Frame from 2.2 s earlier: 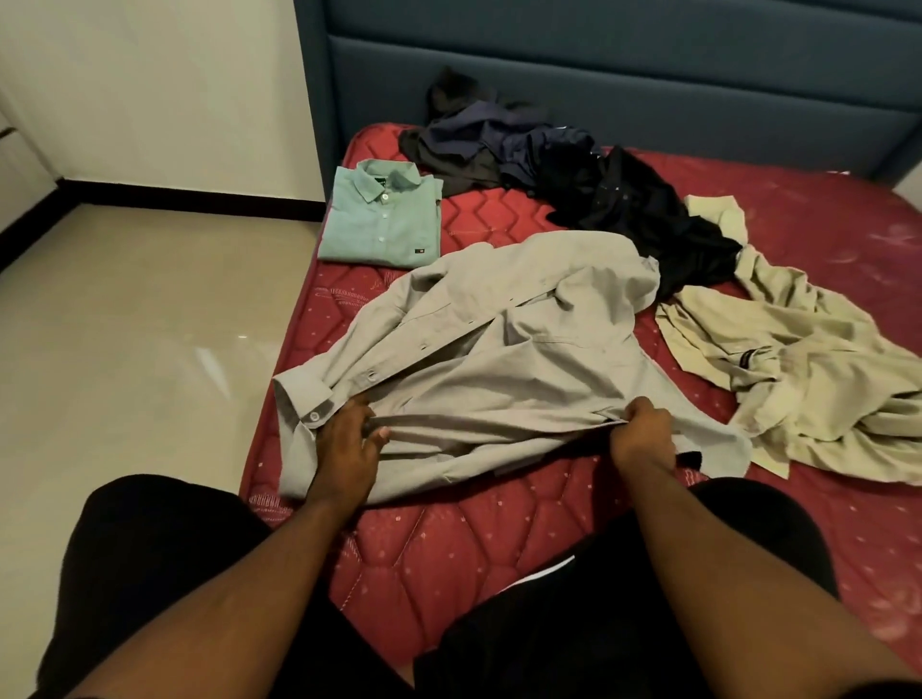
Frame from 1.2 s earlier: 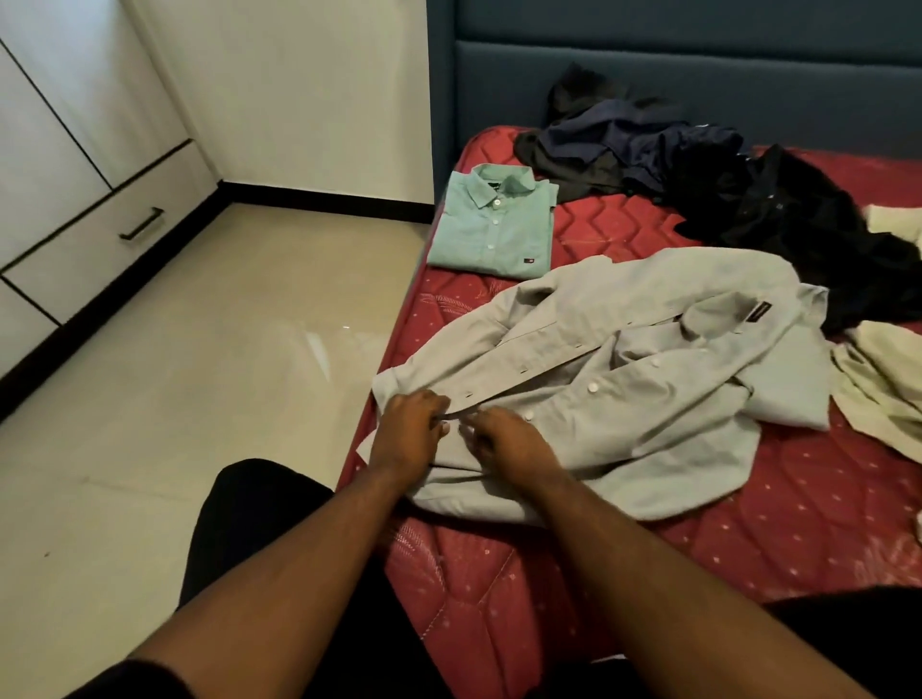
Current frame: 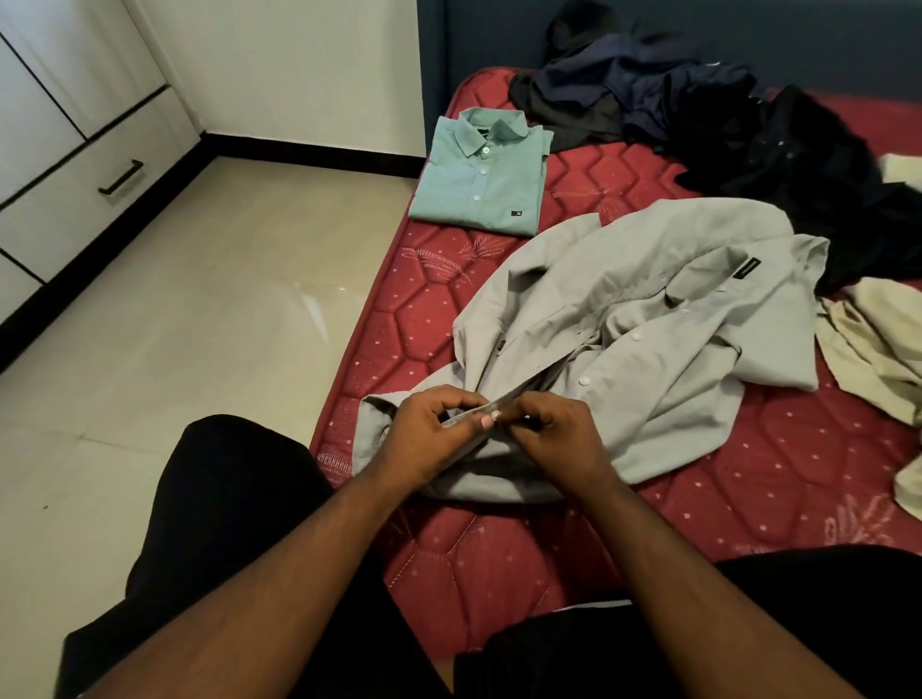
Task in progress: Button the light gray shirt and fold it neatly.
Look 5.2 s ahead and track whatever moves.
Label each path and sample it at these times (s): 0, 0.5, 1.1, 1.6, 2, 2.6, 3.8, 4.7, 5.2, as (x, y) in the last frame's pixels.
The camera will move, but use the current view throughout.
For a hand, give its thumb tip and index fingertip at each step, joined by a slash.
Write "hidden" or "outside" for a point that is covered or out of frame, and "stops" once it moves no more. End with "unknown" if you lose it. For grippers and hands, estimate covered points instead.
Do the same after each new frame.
light gray button-up shirt: (605, 346) (605, 348) (606, 347) (604, 348) (599, 350) (603, 349) (598, 353) stops
left hand: (490, 413)/(491, 404) (489, 414)/(486, 407) (484, 404)/(468, 424) (465, 423)/(471, 410) (515, 382)/(494, 378) (526, 373)/(532, 371) (525, 404)/(528, 395) (505, 401)/(505, 398) (522, 371)/(531, 375)
right hand: (504, 422)/(501, 417) (499, 414)/(502, 414) (497, 411)/(502, 414) (532, 425)/(530, 408) (543, 418)/(529, 403) (562, 381)/(550, 373) (548, 400)/(545, 393) (552, 404)/(552, 402) (551, 407)/(548, 404)

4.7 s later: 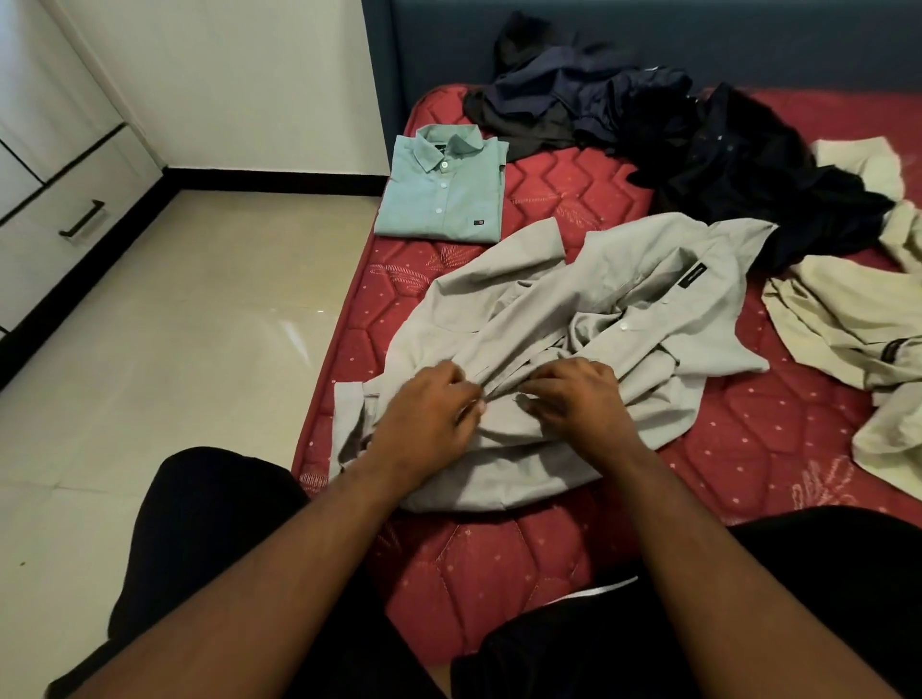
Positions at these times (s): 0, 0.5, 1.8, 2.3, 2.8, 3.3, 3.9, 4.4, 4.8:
left hand: (477, 403)/(477, 400) (492, 372)/(500, 376) (511, 376)/(518, 370) (513, 388)/(522, 368) (517, 385)/(521, 368) (455, 407)/(478, 371) (504, 370)/(506, 366) (523, 363)/(524, 367) (525, 367)/(523, 355)
right hand: (523, 401)/(524, 400) (523, 405)/(521, 403) (526, 382)/(524, 370) (526, 387)/(528, 382) (531, 381)/(545, 388) (561, 398)/(555, 400) (542, 397)/(540, 385) (562, 374)/(550, 359) (568, 367)/(557, 365)

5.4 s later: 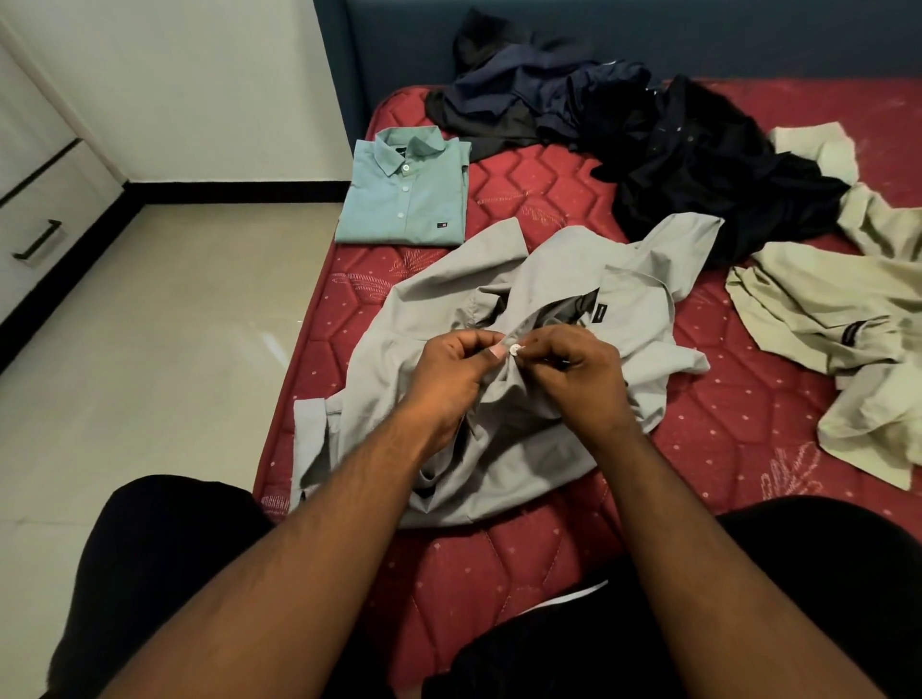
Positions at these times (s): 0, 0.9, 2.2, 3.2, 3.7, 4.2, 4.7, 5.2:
left hand: (506, 348)/(517, 345) (506, 375)/(513, 359) (436, 419)/(459, 388) (442, 372)/(455, 367) (490, 344)/(496, 342) (487, 360)/(494, 354) (487, 384)/(486, 381) (487, 373)/(493, 370)
right hand: (526, 357)/(525, 353) (523, 366)/(523, 359) (545, 384)/(548, 380) (519, 367)/(517, 367) (515, 353)/(507, 348) (501, 358)/(495, 344) (492, 379)/(499, 374) (498, 370)/(505, 373)

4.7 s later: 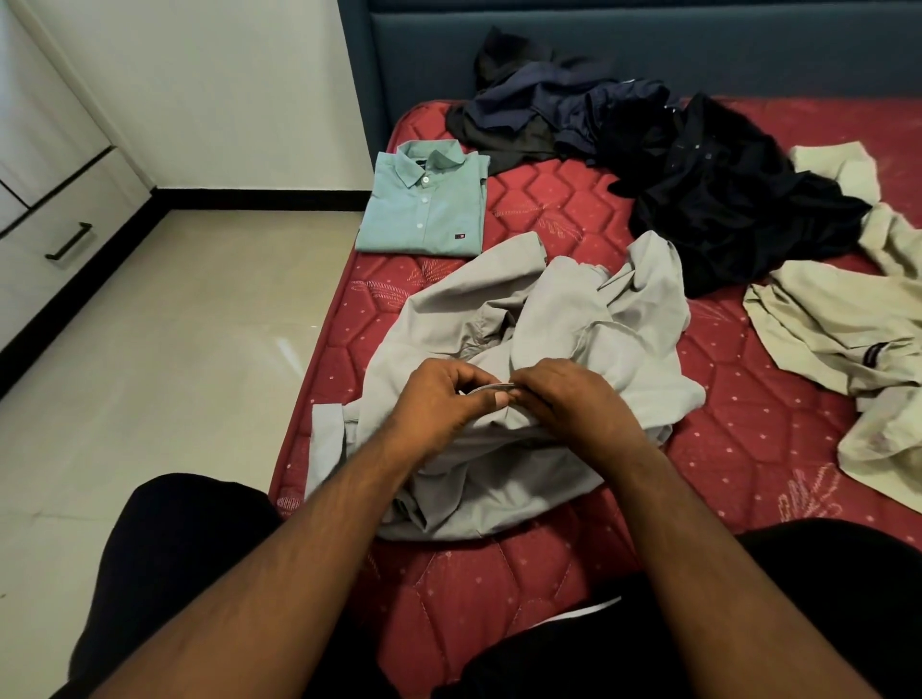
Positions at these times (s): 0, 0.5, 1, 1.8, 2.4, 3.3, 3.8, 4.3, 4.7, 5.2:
left hand: (503, 394)/(503, 392) (505, 384)/(510, 381) (508, 385)/(505, 372) (455, 411)/(445, 413) (497, 375)/(499, 354) (558, 351)/(567, 339) (564, 354)/(567, 347) (562, 365)/(561, 357) (557, 397)/(560, 386) (551, 387)/(538, 404)
right hand: (509, 389)/(515, 385) (515, 380)/(522, 384) (524, 376)/(536, 386) (538, 415)/(530, 403) (552, 398)/(537, 385) (590, 353)/(581, 353) (581, 357)/(579, 359) (575, 358)/(574, 358) (566, 401)/(555, 367) (563, 394)/(581, 400)

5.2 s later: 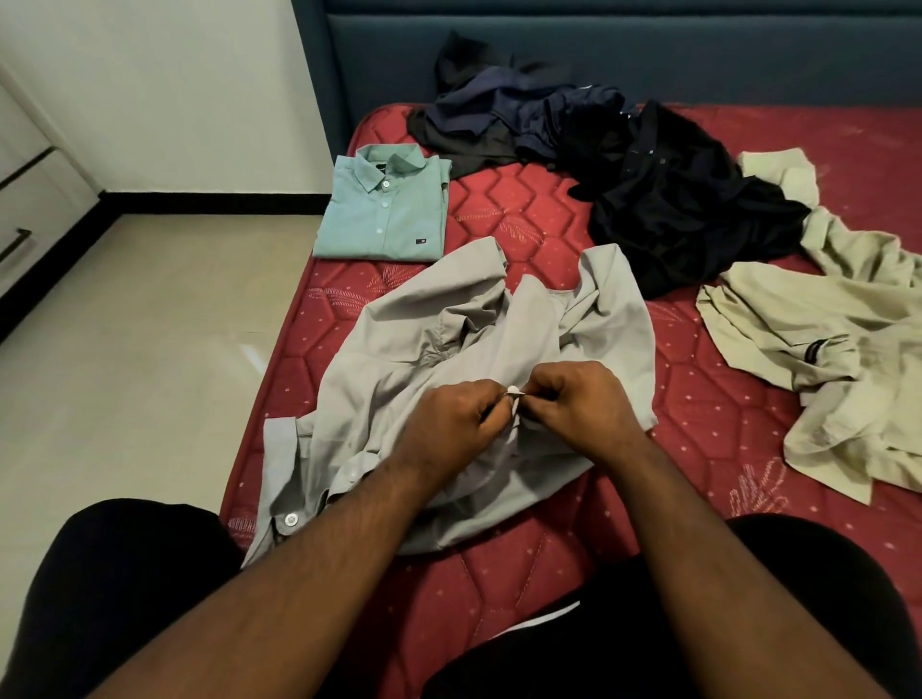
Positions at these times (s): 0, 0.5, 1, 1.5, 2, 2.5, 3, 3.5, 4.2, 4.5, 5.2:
light gray button-up shirt: (473, 392) (471, 393) (464, 398) (466, 401) (476, 410) (485, 419) (475, 281) outside (472, 302) (433, 302) (464, 325)
left hand: (506, 394)/(493, 412) (519, 416)/(529, 384) (473, 395)/(478, 397) (427, 365)/(407, 335) (422, 387)/(423, 381) (427, 367)/(428, 356) (351, 37)/(343, 25) outside (369, 380)/(329, 342) (276, 381)/(213, 410) (386, 450)/(395, 407)
right hand: (519, 400)/(537, 406) (546, 376)/(553, 386) (588, 394)/(567, 392) (534, 367)/(524, 347) (547, 380)/(578, 380) (573, 365)/(556, 344) (630, 87)/(615, 90) outside (621, 419)/(605, 405) (647, 398)/(647, 375) (701, 435)/(696, 426)

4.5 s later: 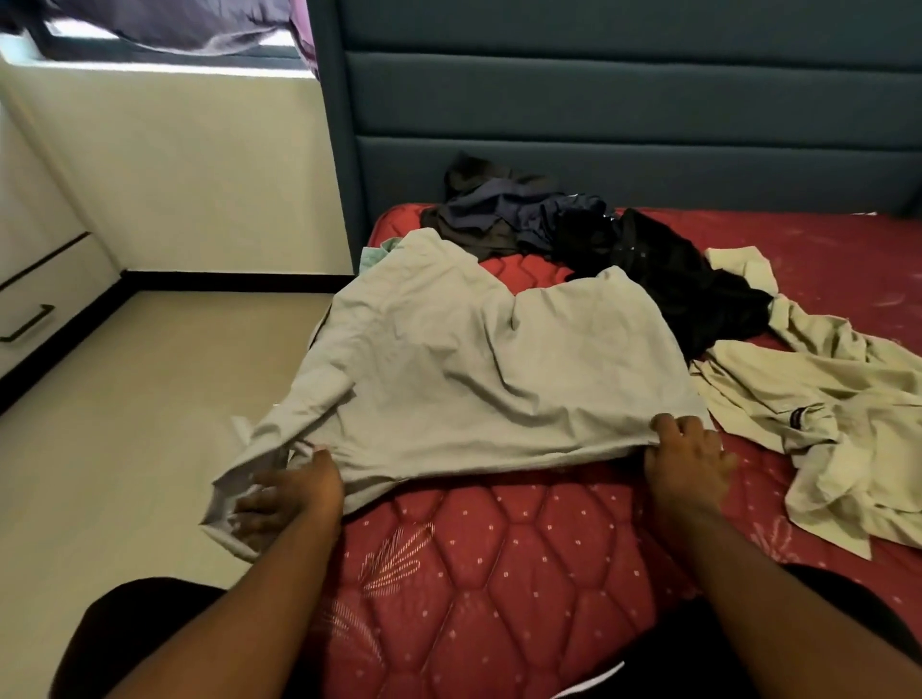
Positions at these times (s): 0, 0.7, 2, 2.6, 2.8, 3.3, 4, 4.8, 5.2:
light gray button-up shirt: (468, 375) (493, 395) (493, 285) (531, 91) outside (553, 286) (541, 388) (563, 401) (550, 404)
left hand: (322, 448)/(260, 477) (422, 515)/(429, 473) (327, 298)/(327, 262) outside outside (438, 388)/(451, 357) (444, 565)/(403, 548) (518, 509)/(499, 456) (508, 517)/(484, 464)
right hand: (661, 460)/(659, 440) (713, 494)/(706, 487) (705, 302)/(690, 290) outside outside (686, 360)/(690, 344) (694, 508)/(701, 494) (800, 506)/(802, 493) (663, 473)/(663, 438)

